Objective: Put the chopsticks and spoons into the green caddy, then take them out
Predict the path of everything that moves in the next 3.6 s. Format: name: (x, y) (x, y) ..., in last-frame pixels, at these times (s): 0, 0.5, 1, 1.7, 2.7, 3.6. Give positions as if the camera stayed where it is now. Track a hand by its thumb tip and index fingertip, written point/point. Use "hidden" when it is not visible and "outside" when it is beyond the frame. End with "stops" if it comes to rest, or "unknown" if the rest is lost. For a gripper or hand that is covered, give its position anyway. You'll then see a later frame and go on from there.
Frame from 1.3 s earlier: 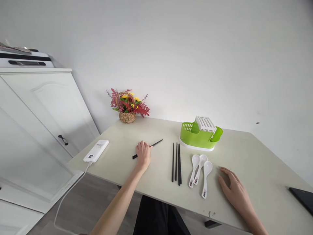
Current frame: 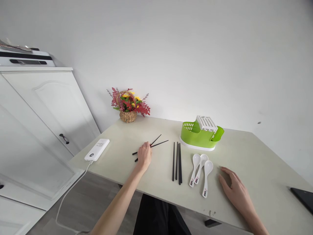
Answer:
pair of black chopsticks: (150, 147) (151, 143) (148, 141) (156, 147) (180, 132) (176, 124)
left hand: (150, 147)/(151, 147) (153, 142)/(154, 146) (152, 139)/(150, 148) (156, 146)/(155, 156) (176, 135)/(176, 148) (170, 131)/(172, 143)
right hand: (221, 176)/(221, 170) (220, 177)/(220, 170) (221, 177)/(220, 170) (221, 177)/(220, 171) (182, 124)/(179, 131) (176, 114)/(182, 121)

